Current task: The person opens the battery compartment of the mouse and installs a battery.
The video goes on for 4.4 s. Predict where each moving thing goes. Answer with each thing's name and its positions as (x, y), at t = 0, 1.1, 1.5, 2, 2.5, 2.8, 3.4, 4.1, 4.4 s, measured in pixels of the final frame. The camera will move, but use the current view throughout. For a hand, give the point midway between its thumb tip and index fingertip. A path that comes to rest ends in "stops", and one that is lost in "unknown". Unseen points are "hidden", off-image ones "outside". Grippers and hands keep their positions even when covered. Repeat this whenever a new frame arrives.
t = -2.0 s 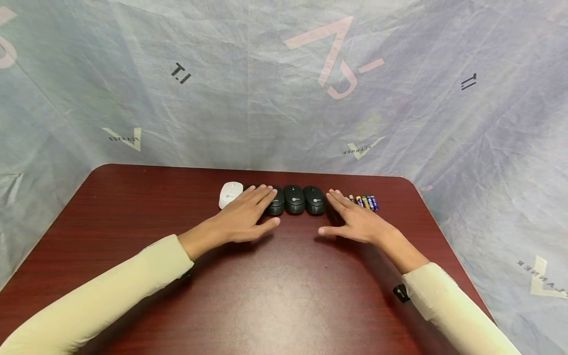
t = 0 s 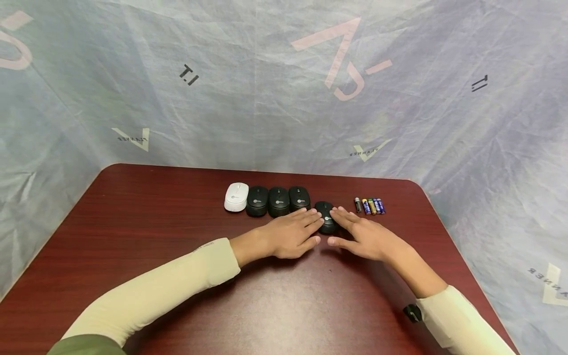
black wireless mouse: (326, 217) (306, 237) (291, 235) (277, 235) (274, 236) (274, 236) (275, 241) (276, 240) (278, 235)
left hand: (322, 230) (298, 251) (282, 249) (269, 247) (266, 248) (263, 240) (270, 249) (272, 240) (273, 233)
right hand: (331, 226) (313, 244) (297, 244) (282, 244) (278, 245) (282, 244) (282, 245) (282, 241) (282, 235)

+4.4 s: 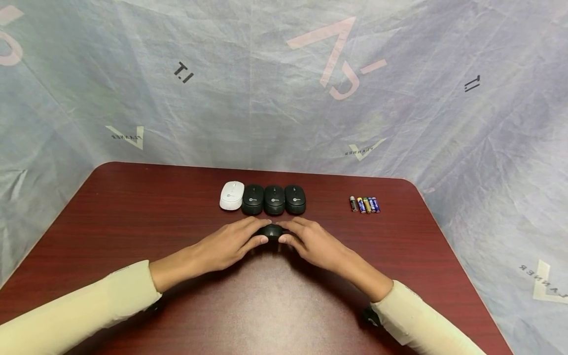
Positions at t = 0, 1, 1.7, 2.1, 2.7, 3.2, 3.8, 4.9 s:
black curved battery cover: hidden (277, 218) (278, 215) (278, 214) (282, 207) (297, 212) (329, 224) (376, 236)
left hand: (268, 232) (272, 219) (276, 216) (276, 218) (275, 227) (272, 226) (267, 224) (267, 222)
right hand: (277, 233) (277, 223) (277, 221) (277, 219) (283, 209) (297, 212) (330, 225) (376, 238)

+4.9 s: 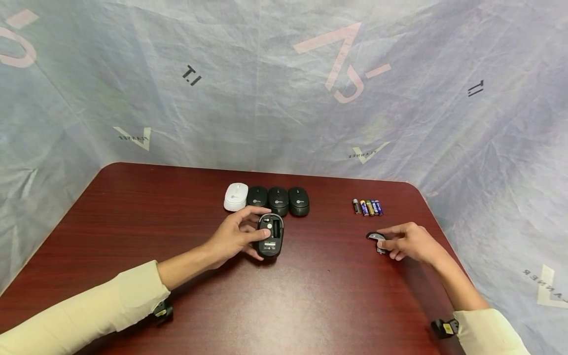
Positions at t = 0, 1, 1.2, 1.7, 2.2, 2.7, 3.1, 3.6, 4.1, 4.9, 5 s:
blue AA battery: (379, 207) (379, 207) (379, 207) (379, 207) (379, 207) (385, 207) (389, 206) (386, 206) (371, 203) (336, 203) (331, 204)
right hand: (379, 240) (383, 223) (386, 215) (383, 205) (383, 205) (385, 205) (388, 203) (387, 200) (372, 199) (336, 200) (331, 201)

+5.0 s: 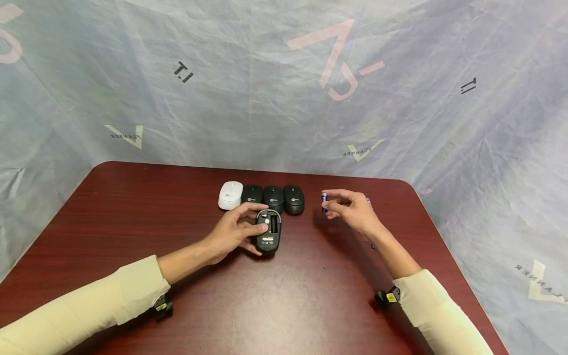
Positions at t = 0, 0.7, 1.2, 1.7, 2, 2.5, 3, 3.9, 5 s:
black wireless mouse: (268, 230) (270, 230) (270, 231) (269, 231) (268, 231) (266, 232) (265, 237) (262, 236) (236, 232)
blue AA battery: (325, 202) (293, 211) (281, 213) (275, 225) (275, 224) (273, 226) (271, 231) (269, 229) (244, 227)
left hand: (268, 218) (269, 219) (270, 219) (270, 218) (269, 217) (267, 214) (268, 219) (264, 220) (231, 224)
right hand: (326, 199) (293, 208) (281, 210) (274, 220) (275, 217) (274, 215) (273, 221) (268, 220) (246, 229)

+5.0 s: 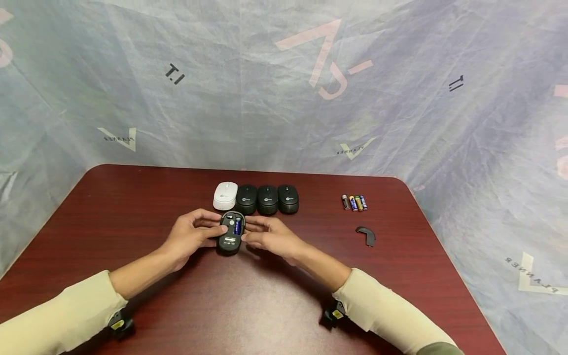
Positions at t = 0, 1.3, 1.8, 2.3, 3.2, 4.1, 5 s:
black wireless mouse: (231, 232) (186, 220) (168, 206) (153, 201) stops
blue AA battery: (238, 227) (193, 214) (175, 200) (160, 194) stops
left hand: (225, 224) (179, 208) (153, 188) (131, 180) (123, 183) (148, 183) (196, 191)
right hand: (241, 229) (192, 218) (173, 211) (160, 210) (162, 212) (185, 216) (223, 233)

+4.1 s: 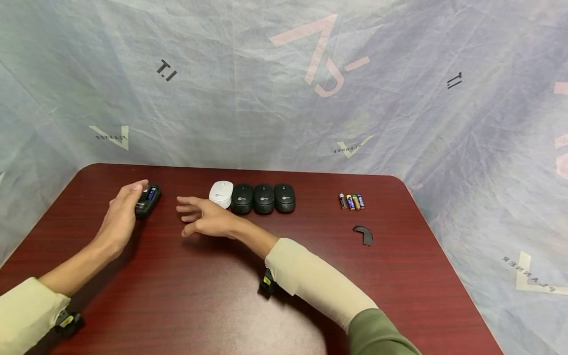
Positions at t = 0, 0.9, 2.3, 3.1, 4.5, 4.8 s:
black wireless mouse: (285, 197) (285, 197) (285, 197) (284, 199) (287, 230) (282, 235)
left hand: (141, 182) (191, 190) (251, 200) (282, 208) (282, 241) (279, 246)
right hand: (179, 216) (217, 233) (287, 206) (288, 211) (292, 242) (289, 245)

